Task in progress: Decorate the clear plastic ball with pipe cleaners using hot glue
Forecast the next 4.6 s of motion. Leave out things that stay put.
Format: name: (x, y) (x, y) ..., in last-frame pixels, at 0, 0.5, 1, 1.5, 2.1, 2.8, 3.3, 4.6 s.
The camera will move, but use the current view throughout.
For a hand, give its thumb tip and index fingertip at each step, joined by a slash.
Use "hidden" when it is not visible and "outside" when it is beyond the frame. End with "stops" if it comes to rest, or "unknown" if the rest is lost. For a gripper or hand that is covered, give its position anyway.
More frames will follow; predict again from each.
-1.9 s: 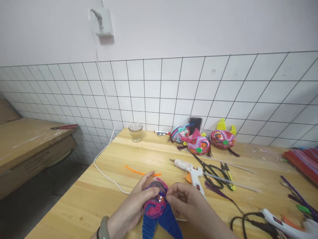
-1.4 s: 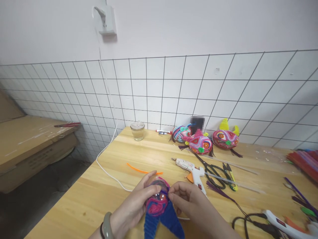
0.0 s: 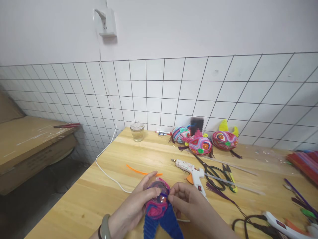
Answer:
clear plastic ball decorated with pipe cleaners and blue fins: (157, 199) (157, 199) (159, 198) (165, 193) (163, 197) (167, 195) (166, 196) (158, 199)
purple pipe cleaner: (164, 195) (164, 195) (165, 193) (164, 179) (164, 187) (165, 180) (166, 182) (165, 196)
left hand: (162, 189)/(157, 173) (162, 191)/(158, 172) (160, 183)/(159, 172) (150, 170)/(161, 169) (159, 184)/(159, 173) (152, 174)/(161, 172) (155, 178)/(162, 173) (163, 191)/(161, 173)
right hand: (164, 197)/(170, 201) (166, 197)/(172, 199) (167, 194)/(173, 196) (175, 182)/(180, 189) (170, 189)/(177, 195) (176, 182)/(181, 189) (176, 183)/(181, 189) (165, 196)/(172, 199)

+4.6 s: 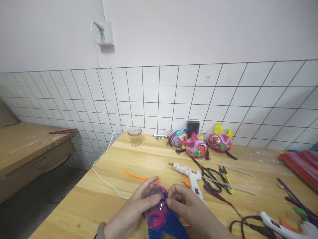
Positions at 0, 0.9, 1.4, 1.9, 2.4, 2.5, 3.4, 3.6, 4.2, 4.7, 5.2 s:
purple pipe cleaner: (162, 200) (159, 199) (160, 200) (158, 202) (160, 195) (160, 194) (164, 201) (165, 203) (165, 203) (165, 204) (162, 204)
left hand: (160, 195)/(159, 177) (158, 187)/(160, 179) (159, 190)/(160, 179) (158, 188)/(161, 181) (155, 184)/(160, 180) (154, 183)/(160, 180) (161, 195)/(158, 177) (161, 197)/(157, 176) (161, 197)/(157, 175) (162, 199)/(156, 175) (159, 192)/(156, 175)
right hand: (162, 200)/(170, 203) (163, 199)/(170, 203) (164, 200)/(170, 203) (164, 204)/(171, 205) (167, 195)/(174, 199) (167, 193)/(175, 198) (164, 203)/(171, 203) (165, 204)/(171, 204) stops

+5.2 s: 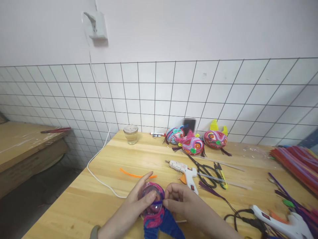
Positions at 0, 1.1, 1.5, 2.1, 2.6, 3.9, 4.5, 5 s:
clear plastic ball decorated with pipe cleaners and blue fins: (152, 202) (156, 202) (156, 203) (154, 197) (160, 198) (161, 211) (155, 196) (153, 192)
purple pipe cleaner: (158, 202) (158, 199) (160, 198) (162, 194) (163, 195) (166, 201) (166, 207) (165, 210)
left hand: (154, 191)/(152, 173) (152, 187)/(156, 174) (155, 191)/(156, 175) (155, 193)/(151, 171) (146, 183)/(154, 171) (162, 211)/(161, 181) (160, 211)/(148, 171) (155, 209)/(148, 172)
right hand: (160, 203)/(166, 202) (163, 199)/(170, 199) (163, 199)/(171, 199) (163, 193)/(168, 184) (166, 192)/(171, 192) (165, 200)/(170, 199) (182, 206)/(183, 216) (184, 212)/(182, 223)

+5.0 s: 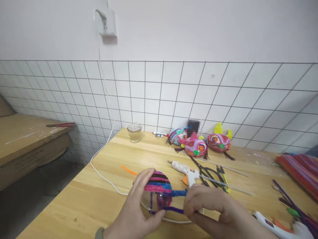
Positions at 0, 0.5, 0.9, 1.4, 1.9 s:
clear plastic ball decorated with pipe cleaners and blue fins: (156, 191) (144, 178) (145, 180) (147, 182) (147, 182)
purple pipe cleaner: (169, 209) (146, 176) (152, 184) (155, 189) (155, 184)
white hot glue gun with white cord: (188, 172) (188, 172) (189, 173) (186, 170) (210, 156)
left hand: (158, 208)/(153, 171) (146, 177)/(136, 155) (147, 188)/(135, 156) (149, 194)/(138, 159) (151, 192)/(143, 161)
right hand: (188, 212)/(186, 223) (213, 172)/(209, 176) (190, 182)/(200, 192) (191, 173)/(197, 183) (202, 166)/(201, 174)

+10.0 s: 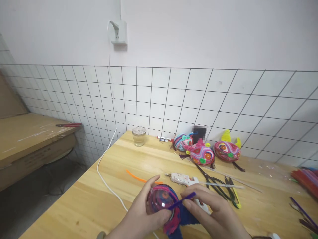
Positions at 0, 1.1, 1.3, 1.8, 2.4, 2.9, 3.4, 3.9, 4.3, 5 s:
clear plastic ball decorated with pipe cleaners and blue fins: (163, 205) (164, 205) (164, 205) (165, 207) (168, 213) (169, 215) stops
left hand: (168, 211)/(160, 177) (171, 223)/(159, 178) (171, 224)/(159, 178) (172, 224)/(161, 178) (154, 186)/(162, 179) (160, 190)/(165, 184) (165, 211)/(165, 184) (166, 213)/(164, 185) (166, 213)/(163, 184) (164, 203)/(161, 182)
right hand: (183, 200)/(180, 205) (176, 197)/(178, 208) (176, 198)/(179, 209) (176, 198)/(182, 212) (173, 194)/(181, 204) (175, 192)/(183, 203) unknown

